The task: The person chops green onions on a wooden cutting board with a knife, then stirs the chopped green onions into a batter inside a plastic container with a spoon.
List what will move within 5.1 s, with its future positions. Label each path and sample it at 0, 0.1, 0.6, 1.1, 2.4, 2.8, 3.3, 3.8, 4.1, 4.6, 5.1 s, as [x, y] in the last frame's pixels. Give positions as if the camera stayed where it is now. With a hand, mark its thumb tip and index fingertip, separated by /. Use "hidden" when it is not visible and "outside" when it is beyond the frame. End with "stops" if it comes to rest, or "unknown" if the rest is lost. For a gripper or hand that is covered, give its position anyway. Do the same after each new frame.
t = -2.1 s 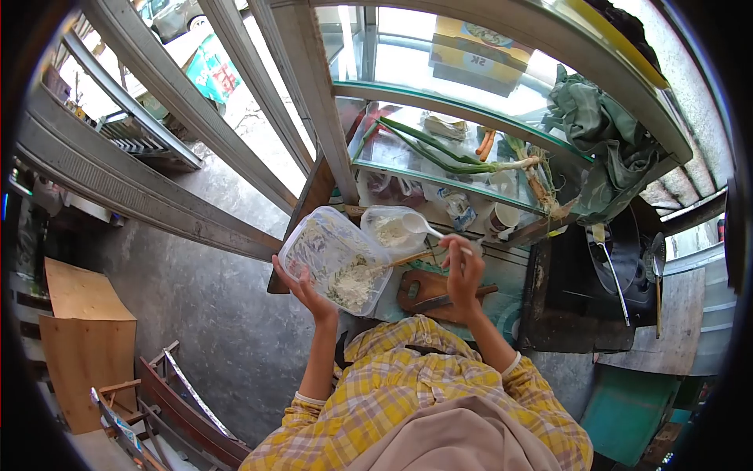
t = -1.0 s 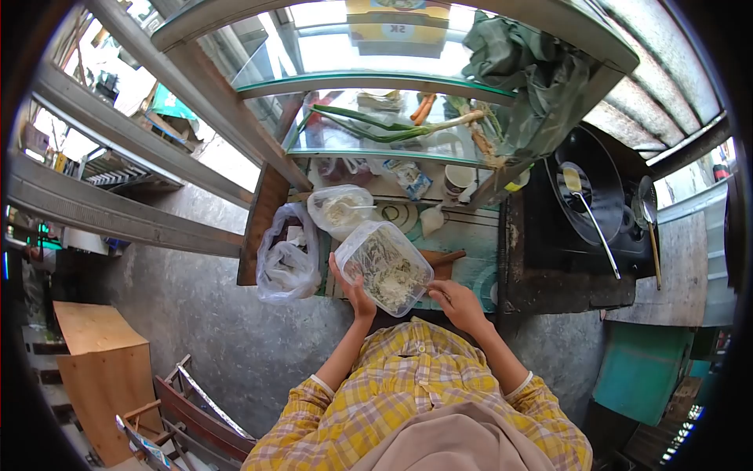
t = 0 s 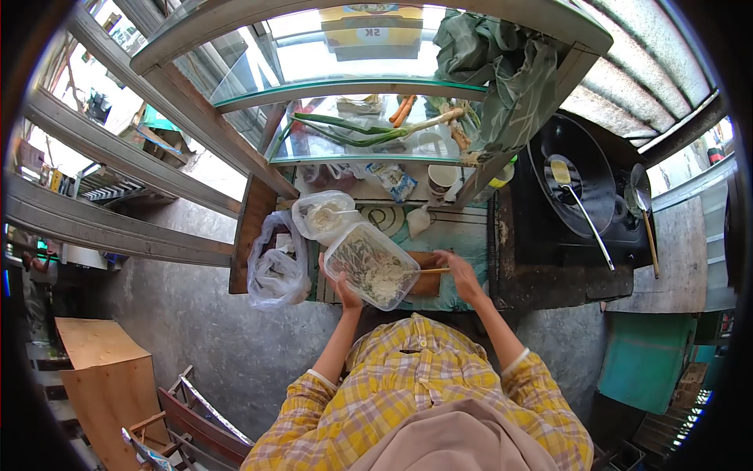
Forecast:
clear plastic container of batter: [371, 266] [369, 267] [365, 271] [372, 273] [386, 261] stops
thin wooden-handled stirring spoon: [426, 271] [424, 271] [423, 275] [427, 279] [416, 271] [410, 273] [407, 277] [406, 285] [406, 283] [415, 279] [415, 279]
knife with brown wooden handle: [428, 259] [424, 260] [427, 256] [439, 250] [449, 252] stops
left hand: [341, 272]/[323, 253] [341, 274]/[323, 254] [336, 279]/[319, 260] [342, 277]/[326, 258] [365, 268]/[343, 245] stops
right hand: [445, 260]/[435, 254] [435, 259]/[428, 249] [438, 271]/[434, 255] [469, 263]/[471, 252] [432, 286]/[422, 274] [423, 286]/[412, 274] [424, 289]/[412, 278] [425, 296]/[411, 285] [426, 294]/[412, 283] [435, 297]/[426, 282] [432, 293]/[425, 283]

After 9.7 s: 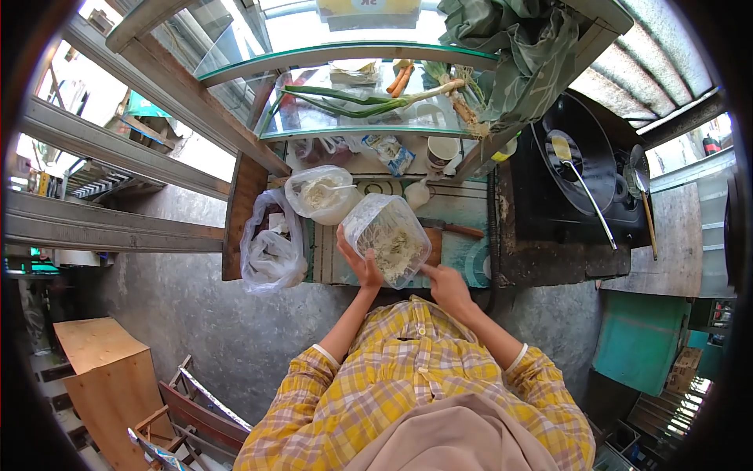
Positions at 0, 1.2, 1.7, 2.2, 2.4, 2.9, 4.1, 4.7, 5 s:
thin wooden-handled stirring spoon: [413, 264] [412, 264] [426, 248] [423, 253] [419, 259] [419, 252] [420, 253] [418, 251] [416, 247]
right hand: [433, 278]/[423, 266] [434, 278]/[418, 266] [440, 260]/[436, 252] [436, 258]/[433, 253] [431, 264]/[428, 260] [433, 262]/[428, 252] [438, 266]/[422, 253] [431, 265]/[420, 255] [431, 264]/[416, 251]

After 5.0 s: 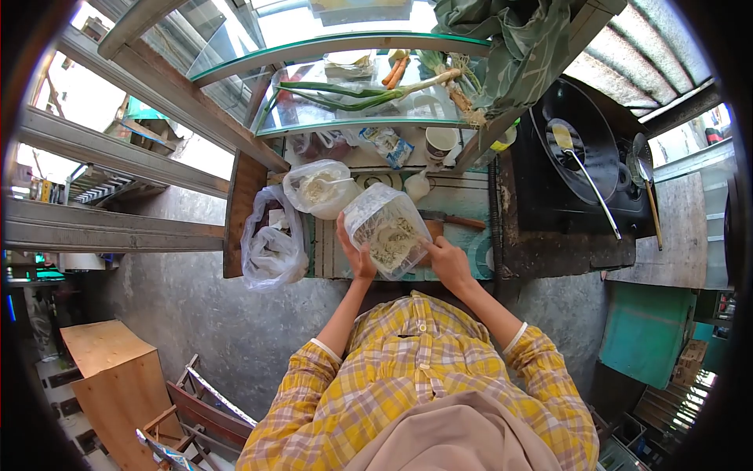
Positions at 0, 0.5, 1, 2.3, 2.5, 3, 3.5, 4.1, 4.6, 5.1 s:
thin wooden-handled stirring spoon: [416, 239] [416, 249] [418, 241] [428, 235] [419, 248] [413, 256] [412, 258] [402, 260] [408, 260] [411, 260]
left hand: [365, 242]/[341, 213] [364, 240]/[340, 213] [374, 237]/[344, 210] [381, 235]/[348, 211] [379, 235]/[349, 208] [368, 234]/[341, 208] [364, 233]/[339, 208] stops
right hand: [431, 256]/[417, 244] [431, 259]/[416, 248] [434, 259]/[425, 246] [443, 254]/[431, 236] [436, 261]/[422, 246] [429, 268]/[421, 261] [437, 271]/[424, 262] [419, 272]/[410, 265] [428, 276]/[425, 272] [430, 271]/[417, 260]

